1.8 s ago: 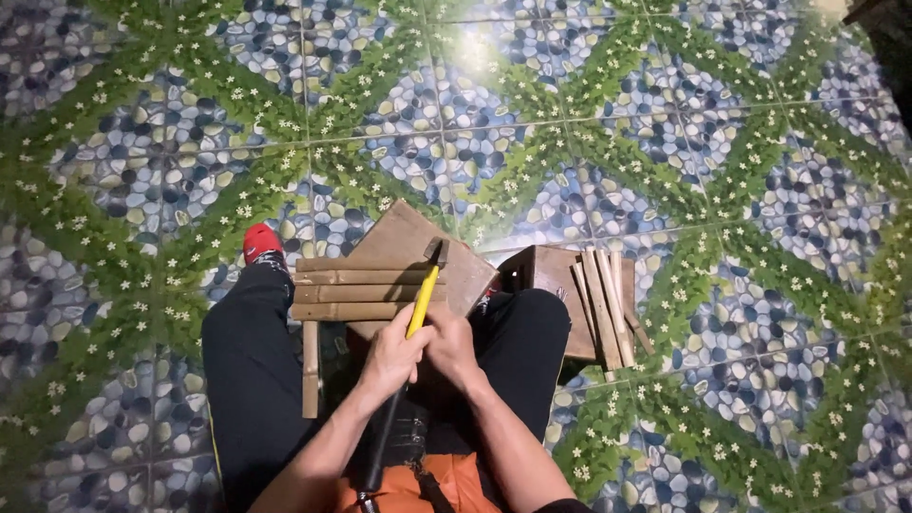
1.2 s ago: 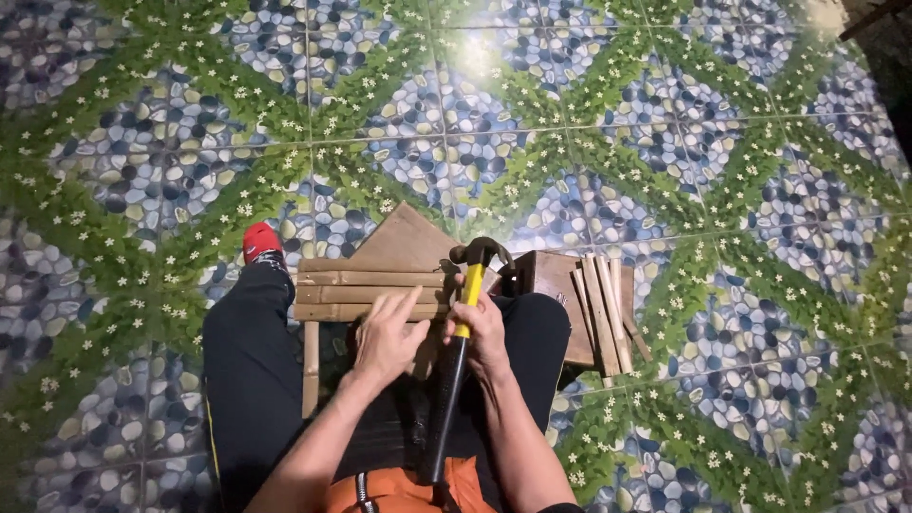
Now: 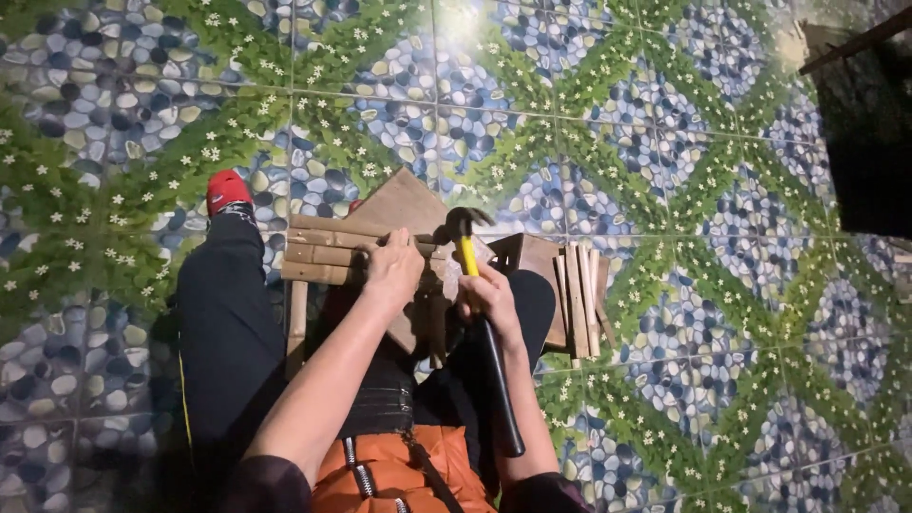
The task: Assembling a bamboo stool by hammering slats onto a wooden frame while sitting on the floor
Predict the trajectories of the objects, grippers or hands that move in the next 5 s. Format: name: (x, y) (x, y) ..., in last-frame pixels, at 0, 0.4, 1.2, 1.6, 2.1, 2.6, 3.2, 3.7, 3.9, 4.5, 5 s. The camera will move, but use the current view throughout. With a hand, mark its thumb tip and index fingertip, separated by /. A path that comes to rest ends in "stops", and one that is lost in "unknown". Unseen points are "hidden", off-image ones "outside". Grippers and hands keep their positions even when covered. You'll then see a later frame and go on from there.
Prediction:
left hand: (407, 269)/(405, 254) (414, 262)/(409, 262) (422, 273)/(415, 245) (416, 294)/(415, 251) (430, 293)/(421, 240) (417, 275)/(418, 233) (414, 273)/(418, 235) (443, 295)/(419, 234) (419, 274)/(419, 231) (411, 270)/(419, 232) (418, 271)/(420, 232)
right hand: (461, 281)/(453, 267) (466, 282)/(462, 254) (454, 286)/(451, 265) (458, 287)/(455, 258) (455, 291)/(454, 276) (454, 284)/(452, 259) (445, 291)/(440, 262) (450, 282)/(442, 266) stops

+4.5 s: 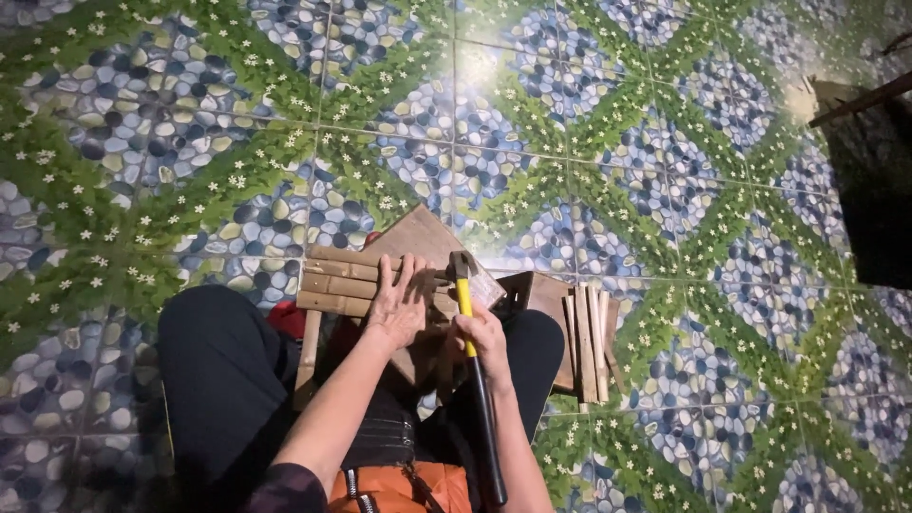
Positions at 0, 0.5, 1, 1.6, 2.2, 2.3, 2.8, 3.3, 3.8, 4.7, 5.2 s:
left hand: (420, 304)/(431, 267) (428, 305)/(431, 267) (432, 308)/(430, 267) (438, 312)/(430, 267) (444, 324)/(432, 268) (443, 317)/(431, 269) (431, 306)/(432, 266) (432, 314)/(430, 268) (423, 320)/(419, 283) (426, 327)/(417, 263) (423, 318)/(421, 264)

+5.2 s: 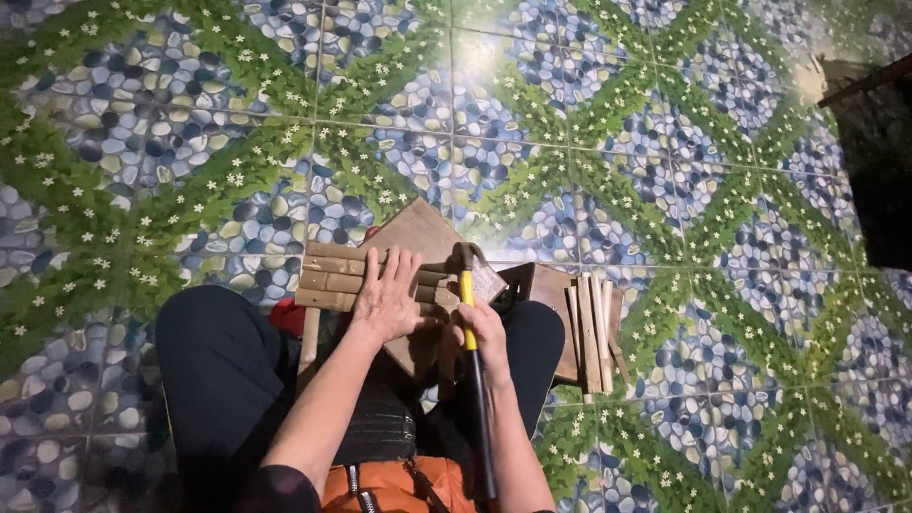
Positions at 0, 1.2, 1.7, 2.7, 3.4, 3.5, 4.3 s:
claw hammer with yellow and black handle: (475, 368) (481, 369) (494, 364) (517, 345) (513, 342) (506, 345) (505, 357)
right hand: (461, 308)/(454, 303) (468, 307)/(459, 305) (480, 297)/(469, 298) (485, 280)/(482, 293) (482, 278)/(480, 285) (479, 287)/(480, 294) (490, 301)/(483, 298)

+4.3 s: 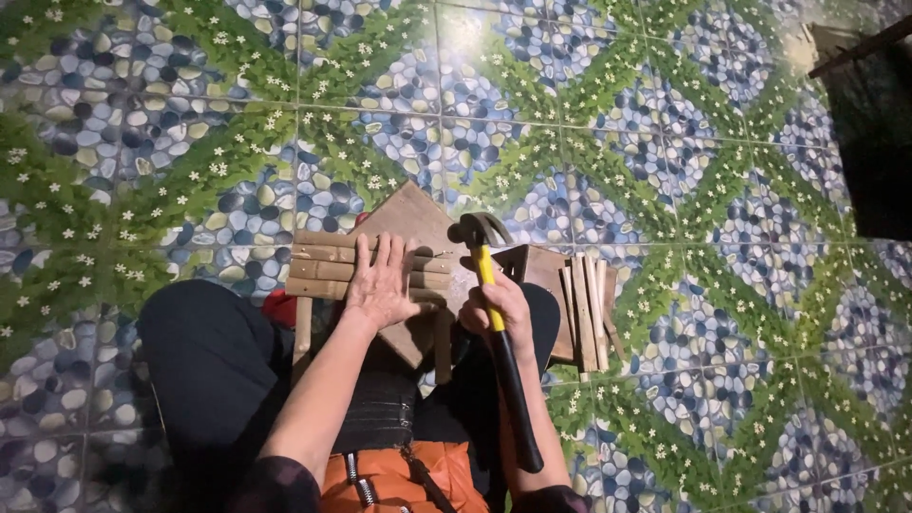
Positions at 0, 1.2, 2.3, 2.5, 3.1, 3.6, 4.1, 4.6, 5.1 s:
right hand: (484, 283)/(476, 280) (473, 286)/(463, 277) (466, 290)/(458, 289) (467, 287)/(458, 285) (472, 285)/(457, 274) (466, 283)/(459, 279) stops

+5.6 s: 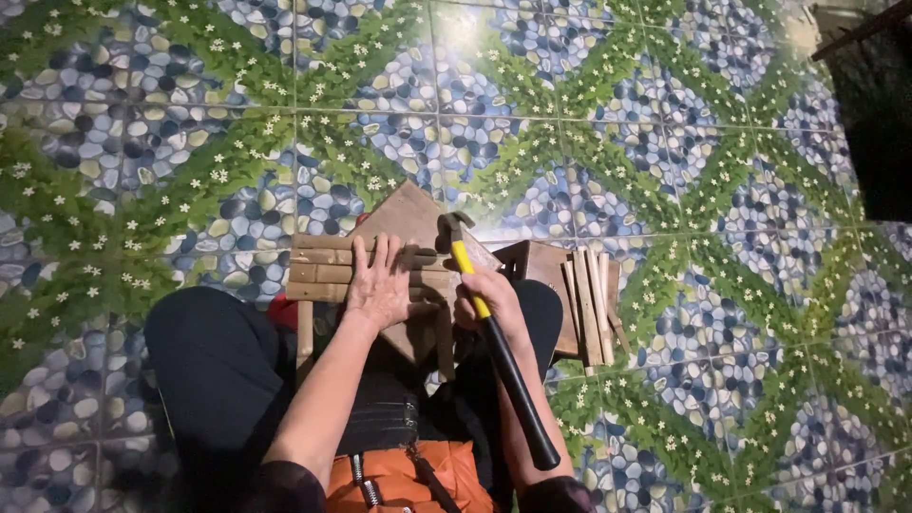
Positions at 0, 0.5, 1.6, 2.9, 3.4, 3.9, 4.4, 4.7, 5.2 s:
claw hammer with yellow and black handle: (493, 336) (492, 336) (494, 337) (488, 341) (482, 337) (495, 324) stops
bamboo slat panel with two crossbars: (368, 274) (368, 274) (368, 274) (365, 275) (365, 276) (366, 275) (368, 270) (352, 251) (375, 252)
left hand: (436, 302)/(411, 243) (407, 291)/(413, 240) (435, 300)/(411, 241) (435, 307)/(406, 244) (419, 290)/(408, 242) (335, 301)/(280, 268) (301, 274)/(297, 274) (286, 268)/(281, 263) (323, 284)/(309, 273)
right hand: (463, 277)/(458, 281) (466, 276)/(464, 286) (470, 282)/(464, 283) (460, 285)/(452, 280) (452, 284)/(448, 281) (488, 268)/(479, 251) (487, 266)/(474, 249) (492, 263)/(479, 244) (494, 262)/(484, 245)

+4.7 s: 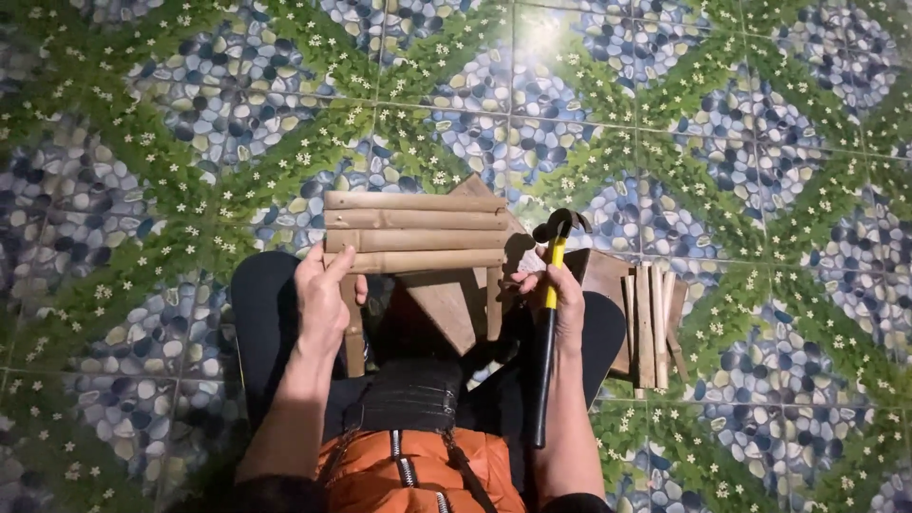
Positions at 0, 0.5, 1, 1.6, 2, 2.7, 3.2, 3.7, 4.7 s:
claw hammer with yellow and black handle: (550, 325) (547, 322) (535, 321) (538, 327) (528, 332) (524, 331) stops
bamboo slat panel with two crossbars: (415, 238) (436, 240) (441, 235) (443, 233) (464, 247) (462, 244) (454, 242) stops
left hand: (354, 246)/(350, 242) (386, 264)/(374, 253) (407, 287)/(393, 275) (420, 294)/(437, 281) (457, 301)/(475, 284) (445, 310)/(467, 277) (426, 314)/(431, 299) (430, 324)/(432, 306) (454, 259)/(432, 248)
right hand: (548, 267)/(538, 246) (550, 266)/(543, 248) (543, 267)/(534, 246) (537, 274)/(528, 251) (518, 289)/(513, 260) (502, 297)/(513, 264) (502, 294)/(513, 265) (506, 297)/(519, 258) (494, 304)/(506, 260)

